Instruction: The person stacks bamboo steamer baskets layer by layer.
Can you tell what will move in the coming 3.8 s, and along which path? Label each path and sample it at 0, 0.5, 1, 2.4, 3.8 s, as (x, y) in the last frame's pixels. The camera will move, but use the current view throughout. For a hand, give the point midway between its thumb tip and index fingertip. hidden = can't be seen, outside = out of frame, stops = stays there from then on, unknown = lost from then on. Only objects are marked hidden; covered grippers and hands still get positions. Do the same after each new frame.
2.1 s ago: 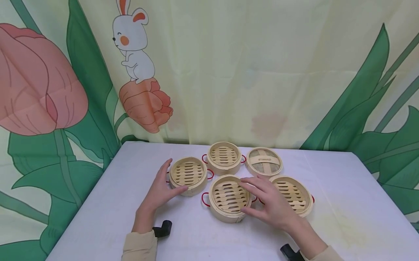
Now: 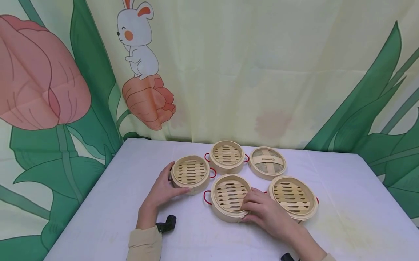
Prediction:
bamboo steamer basket with red handles: (231, 198) (232, 197) (231, 189) (206, 158) (188, 164)
right hand: (244, 218) (244, 216) (244, 209) (212, 174) (193, 178)

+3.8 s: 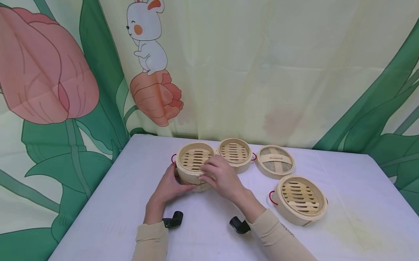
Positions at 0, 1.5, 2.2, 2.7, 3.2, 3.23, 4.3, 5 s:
right hand: (201, 176) (216, 162) (239, 148) (242, 151) (241, 161) (241, 161) (241, 167) (240, 165)

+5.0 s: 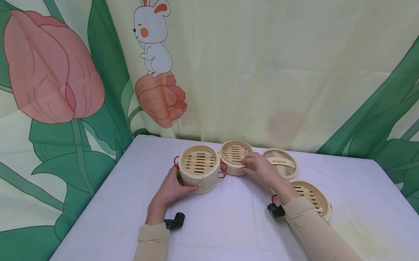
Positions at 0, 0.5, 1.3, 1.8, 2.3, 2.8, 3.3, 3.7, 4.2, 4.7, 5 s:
bamboo steamer basket with red handles: (236, 157) (237, 154) (241, 148) (241, 144) (238, 140) (228, 138) (214, 141) (204, 148) (198, 152) stops
right hand: (243, 167) (243, 164) (247, 159) (246, 155) (243, 151) (233, 150) (219, 153) (209, 160) (203, 165) stops

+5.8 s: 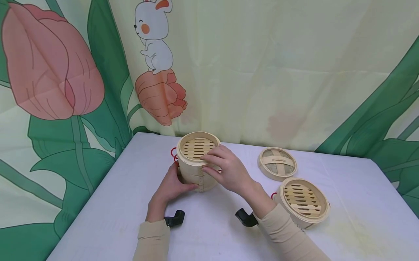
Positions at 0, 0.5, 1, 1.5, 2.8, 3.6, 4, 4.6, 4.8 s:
right hand: (204, 166) (203, 166) (211, 161) (237, 169) (292, 185) (313, 206) (317, 214) (318, 221) (318, 221)

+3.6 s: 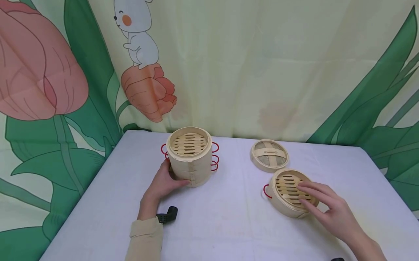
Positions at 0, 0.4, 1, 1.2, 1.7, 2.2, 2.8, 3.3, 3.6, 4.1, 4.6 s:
bamboo steamer basket with red handles: (292, 193) (292, 193) (292, 193) (293, 193) (292, 193) (292, 193) (293, 189) (292, 181) (290, 172) (281, 160) (267, 146)
right hand: (303, 198) (308, 205) (309, 212) (309, 212) (308, 214) (307, 212) (307, 209) (306, 200) (303, 193) (292, 180) (278, 165)

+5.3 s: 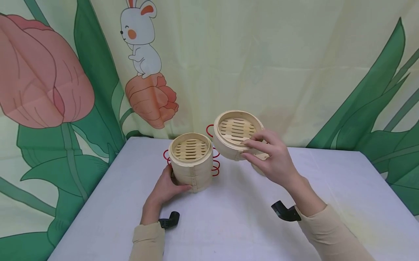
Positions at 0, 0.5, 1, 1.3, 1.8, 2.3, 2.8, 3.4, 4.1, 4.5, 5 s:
bamboo steamer basket with red handles: (238, 135) (220, 131) (199, 134) (191, 138) (189, 144) stops
right hand: (246, 152) (227, 146) (205, 147) (196, 150) (193, 153) (193, 153) (203, 148) (235, 142) (263, 144) (268, 147) (271, 150)

